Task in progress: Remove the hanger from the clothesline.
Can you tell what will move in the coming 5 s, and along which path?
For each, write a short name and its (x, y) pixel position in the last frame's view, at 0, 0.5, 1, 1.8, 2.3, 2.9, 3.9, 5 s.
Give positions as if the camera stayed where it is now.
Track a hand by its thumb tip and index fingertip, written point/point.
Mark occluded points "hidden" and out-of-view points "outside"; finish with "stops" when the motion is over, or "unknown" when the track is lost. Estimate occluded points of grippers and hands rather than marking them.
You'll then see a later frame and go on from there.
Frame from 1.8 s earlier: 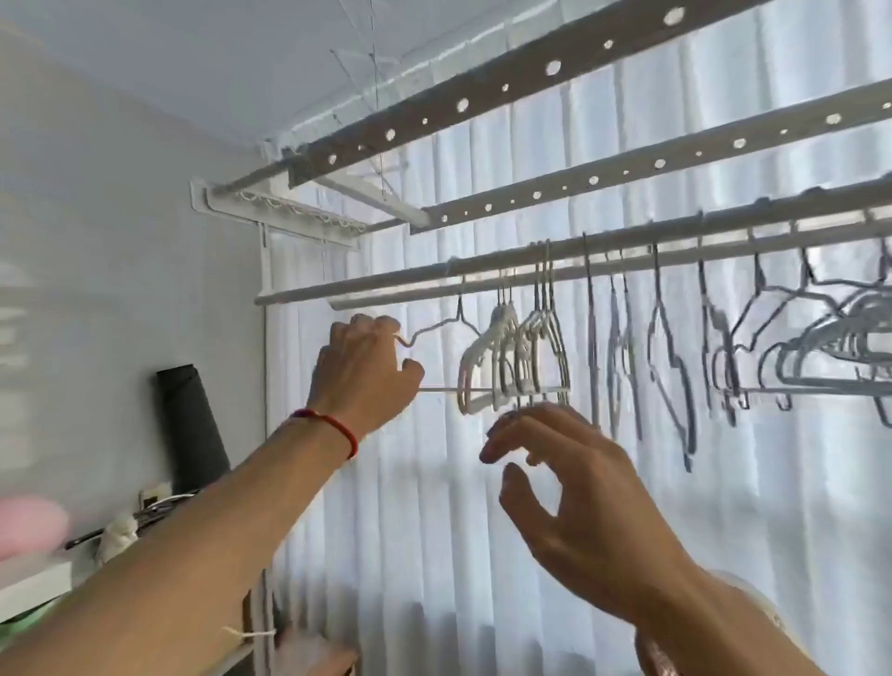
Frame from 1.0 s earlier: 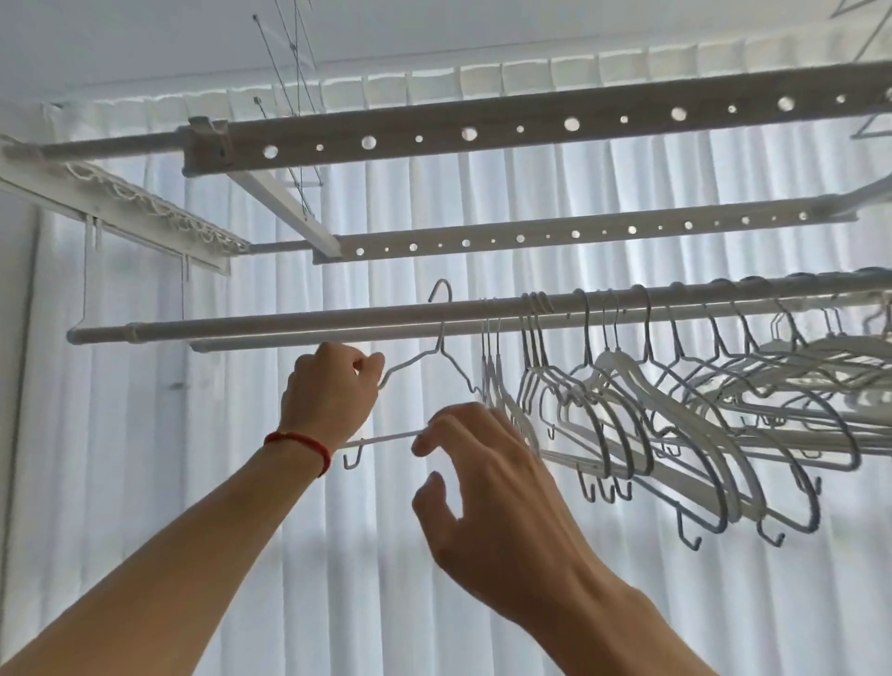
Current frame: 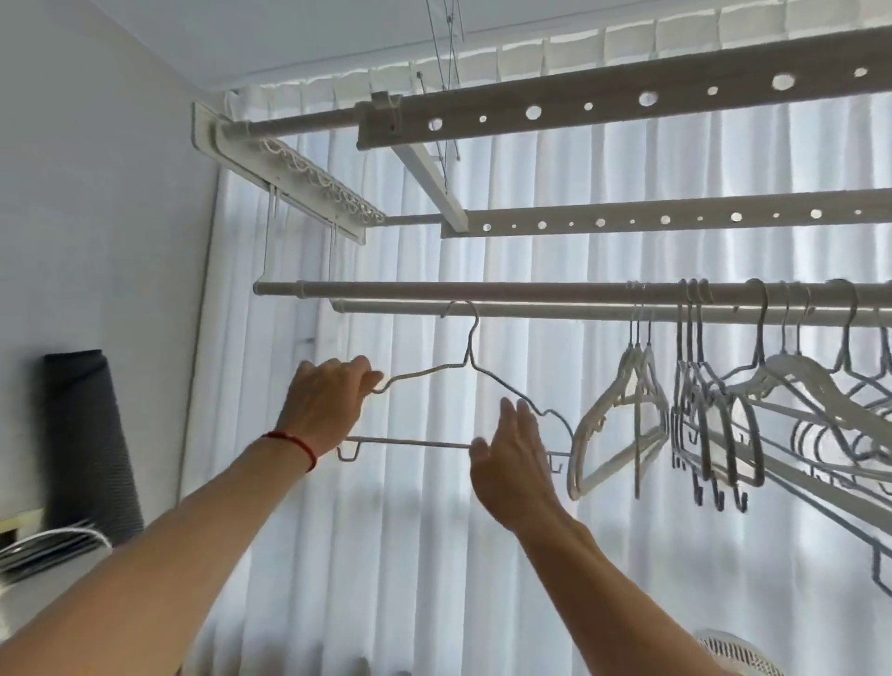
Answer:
wire hanger: (457, 407) (325, 416) (366, 328) (289, 383) (297, 403) (308, 379) (345, 391) (345, 391)
bunch of wire hangers: (704, 425) (704, 425) (704, 425) (704, 425) (704, 425) (704, 425) (704, 425) (692, 403)
left hand: (372, 369)/(360, 385) (190, 366)/(190, 395) (302, 347)/(308, 325) (269, 360)/(274, 372) (300, 380)/(276, 342) (326, 393)/(327, 398) (537, 375)/(516, 352) (715, 378)/(730, 374)
right hand: (485, 441)/(510, 399) (401, 415)/(412, 431) (361, 253)/(381, 286) (295, 355)/(313, 353) (459, 401)/(460, 387) (323, 439)/(310, 404) (677, 382)/(686, 366) (789, 424)/(786, 418)

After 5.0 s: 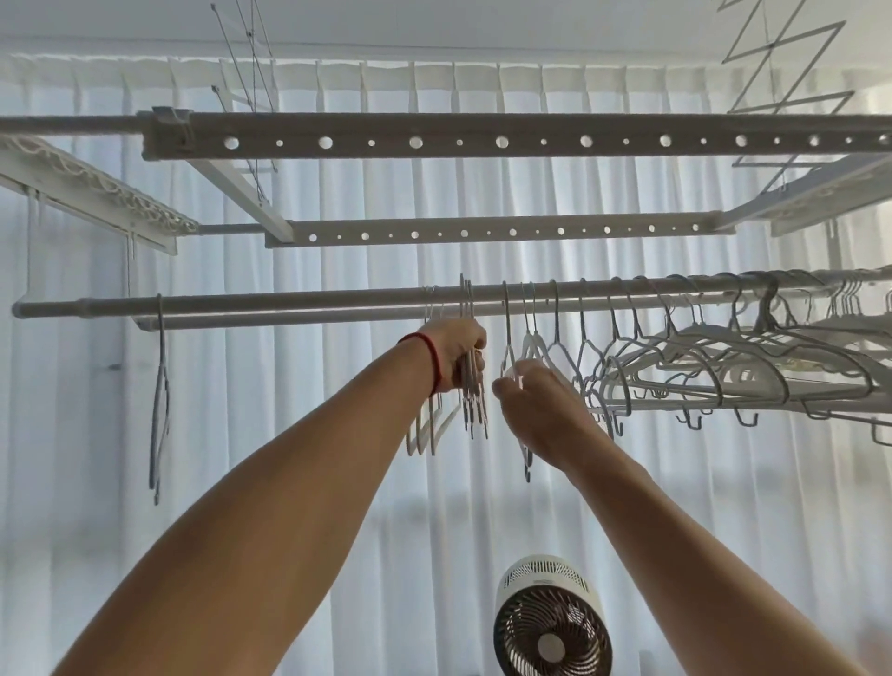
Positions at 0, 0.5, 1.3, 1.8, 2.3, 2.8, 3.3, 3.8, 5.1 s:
wire hanger: (160, 415) (160, 415) (160, 415) (160, 415) (160, 415) (141, 411) (135, 416) (118, 416) (127, 412)
bunch of wire hangers: (471, 376) (479, 415) (224, 643) (101, 668) (184, 555) (139, 410) (144, 408) (129, 407) (188, 446)
wire hanger: (513, 365) (513, 365) hidden hidden hidden hidden hidden hidden (536, 409)
left hand: (472, 355)/(477, 351) (487, 371)/(491, 363) (5, 549)/(123, 587) outside (102, 535)/(139, 485) (3, 458)/outside (25, 453)/(48, 453) (45, 430)/(58, 434) (526, 369)/(523, 380)
right hand: (502, 379)/(509, 376) (529, 367)/(506, 341) outside/(364, 629) outside (165, 501)/(151, 526) (155, 365)/(126, 362) (169, 373)/(141, 366) (163, 376)/(135, 365) (565, 403)/(560, 408)

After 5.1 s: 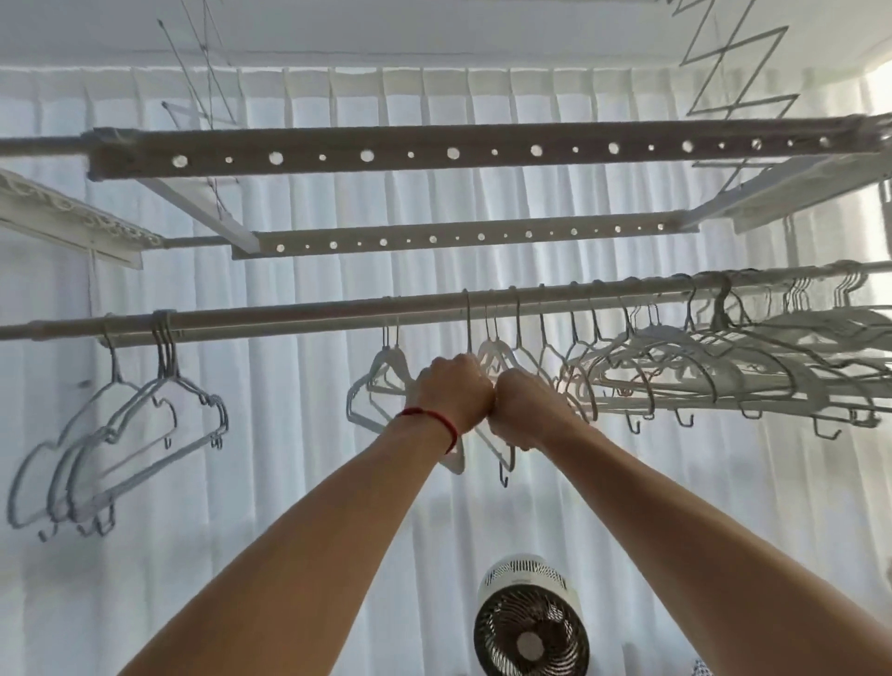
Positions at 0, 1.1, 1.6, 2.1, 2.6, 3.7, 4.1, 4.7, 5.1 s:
wire hanger: (485, 418) (227, 528) (210, 424) (246, 435) (249, 407) (239, 425) stops
wire hanger: (527, 365) (527, 365) (527, 365) (527, 365) (527, 365) (527, 365) (521, 362) (504, 398) (506, 384)
left hand: (474, 378)/(473, 389) (77, 403)/(49, 421) (146, 364)/(127, 368) (189, 393)/(173, 390) (203, 373)/(197, 377) (399, 376)/(417, 360) (561, 371)/(561, 378) (545, 353)/(568, 353) (561, 345)/(585, 353)
right hand: (511, 411)/(505, 417) (348, 338)/(344, 352) (284, 371)/(281, 380) (333, 389)/(329, 402) (271, 369)/(266, 382) (494, 370)/(489, 366) (582, 431)/(575, 399) (613, 367)/(608, 379) (606, 353)/(596, 355)

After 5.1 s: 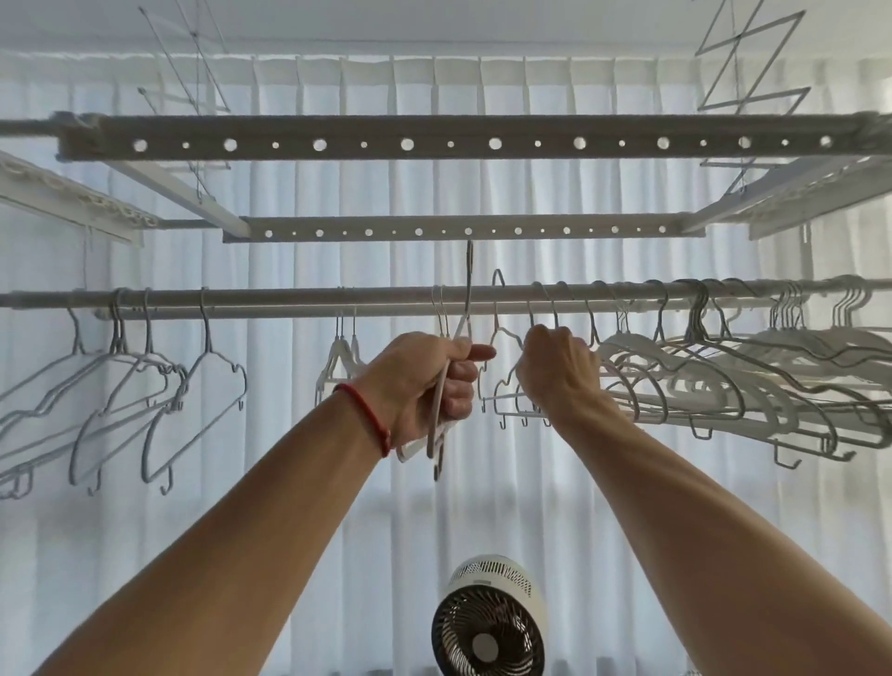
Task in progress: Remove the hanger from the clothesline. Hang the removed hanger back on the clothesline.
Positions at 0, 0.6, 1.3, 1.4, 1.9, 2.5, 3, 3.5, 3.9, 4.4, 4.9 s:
wire hanger: (449, 383) (436, 468) (424, 483) (420, 507) outside outside outside (122, 638) (191, 481) (223, 392) (216, 410)
wire hanger: (505, 369) (529, 386) (499, 451) (511, 509) outside outside outside (151, 638) (198, 473) (228, 392) (234, 421)
left hand: (470, 348)/(494, 358) (454, 432)/(478, 454) (437, 451)/(462, 474) (430, 486)/(452, 506) outside outside outside (60, 652)/(97, 643) (186, 432)/(177, 444) (205, 370)/(213, 356) (269, 347)/(270, 331)
right hand: (541, 359)/(533, 361) (570, 390)/(557, 394) (534, 401)/(537, 397) (559, 433)/(560, 440) outside (397, 664)/outside (345, 637)/(343, 662) (274, 570)/(302, 552) (173, 413)/(149, 435) (212, 373)/(211, 386) (338, 375)/(329, 372)

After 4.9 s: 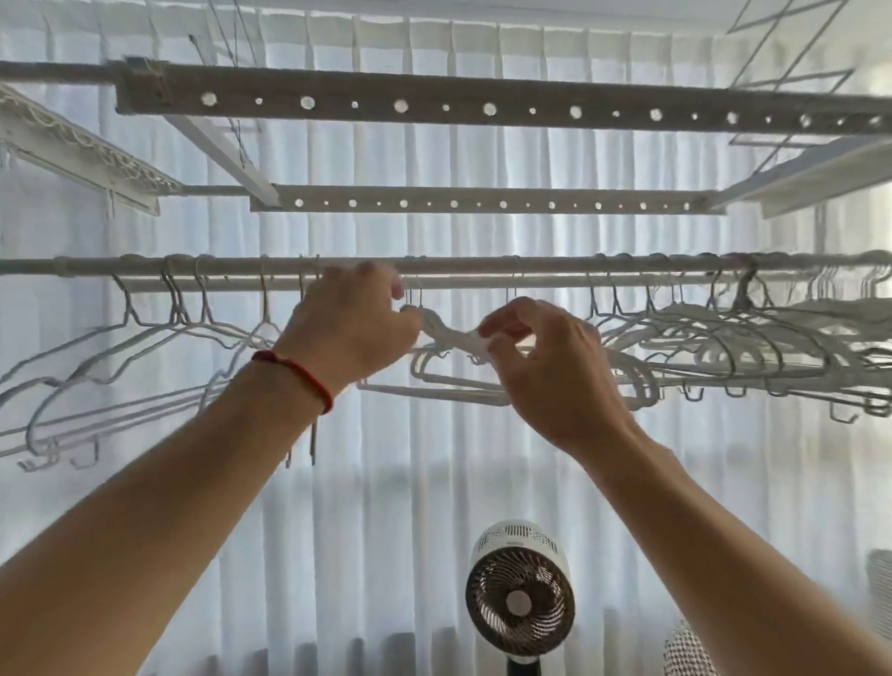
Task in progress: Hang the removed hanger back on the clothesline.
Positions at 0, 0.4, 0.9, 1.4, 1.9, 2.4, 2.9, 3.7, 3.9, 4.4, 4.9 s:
bunch of wire hangers: (613, 348) (613, 348) (613, 348) (604, 334) (620, 351) (606, 355) (671, 528) outside (277, 666) (322, 396) (341, 338)
left hand: (413, 308)/(400, 293) (673, 343)/(668, 358) (739, 310)/(716, 330) (718, 307)/(712, 335) (703, 304)/(706, 326) (649, 310)/(635, 330) (654, 534)/(627, 521) (244, 627)/outside (269, 574)/(256, 626) (349, 345)/(364, 343) (354, 300)/(368, 300)
right hand: (496, 334)/(479, 332) (737, 330)/(726, 334) (751, 319)/(732, 337) (727, 329)/(732, 348) (697, 307)/(687, 326) (665, 284)/(668, 297) (715, 431)/(725, 446) (422, 540)/(449, 512) (360, 563)/(339, 610) (376, 357)/(347, 379) (366, 289)/(327, 304)

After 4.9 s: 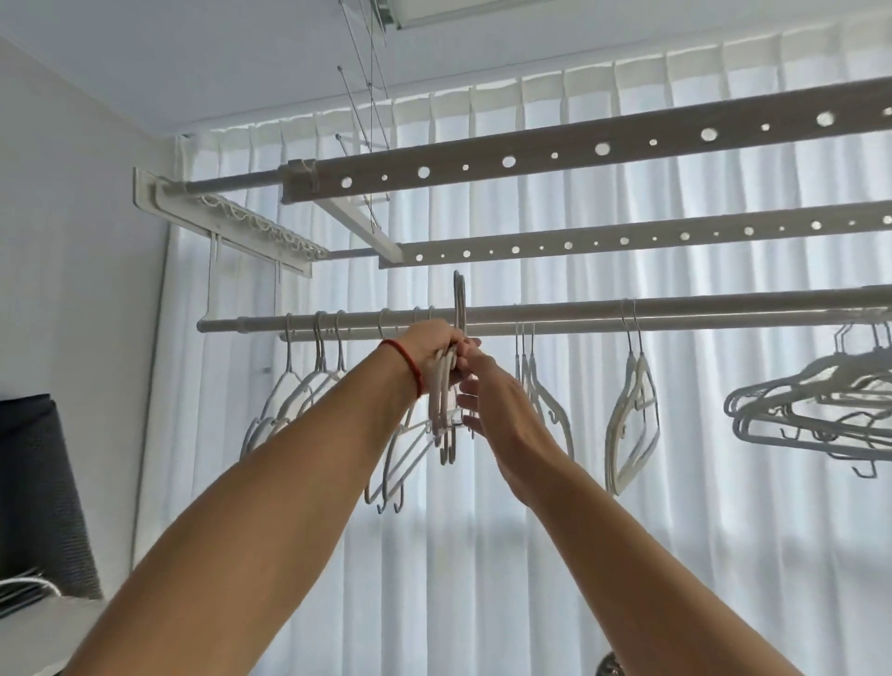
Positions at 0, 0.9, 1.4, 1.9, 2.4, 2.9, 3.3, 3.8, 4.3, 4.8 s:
bunch of wire hangers: (449, 390) (450, 413) (444, 428) stops
bunch of white plastic hangers: (537, 397) (537, 397) (537, 397) (552, 416) (562, 401) (585, 439) (584, 513) (553, 507) (671, 437) (602, 388)
pair of white plastic hangers: (633, 418) (633, 418) (633, 418) (645, 414) (676, 394) (668, 408) (678, 411) (695, 439) stops
left hand: (462, 351)/(476, 352) (460, 380)/(468, 386) (542, 380)/(513, 374) (562, 413)/(563, 412) (549, 377)/(559, 380) (575, 394)/(581, 405) (550, 469)/(566, 485) (454, 417)/(479, 418) (561, 380)/(541, 364) (609, 361)/(618, 392)
right hand: (471, 344)/(434, 359) (466, 393)/(452, 415) (598, 395)/(593, 367) (681, 435)/(678, 439) (728, 422)/(725, 422) (724, 419)/(710, 420) (748, 436)/(742, 403) (665, 530)/(679, 568) (708, 420)/(744, 459) (619, 364)/(606, 377)

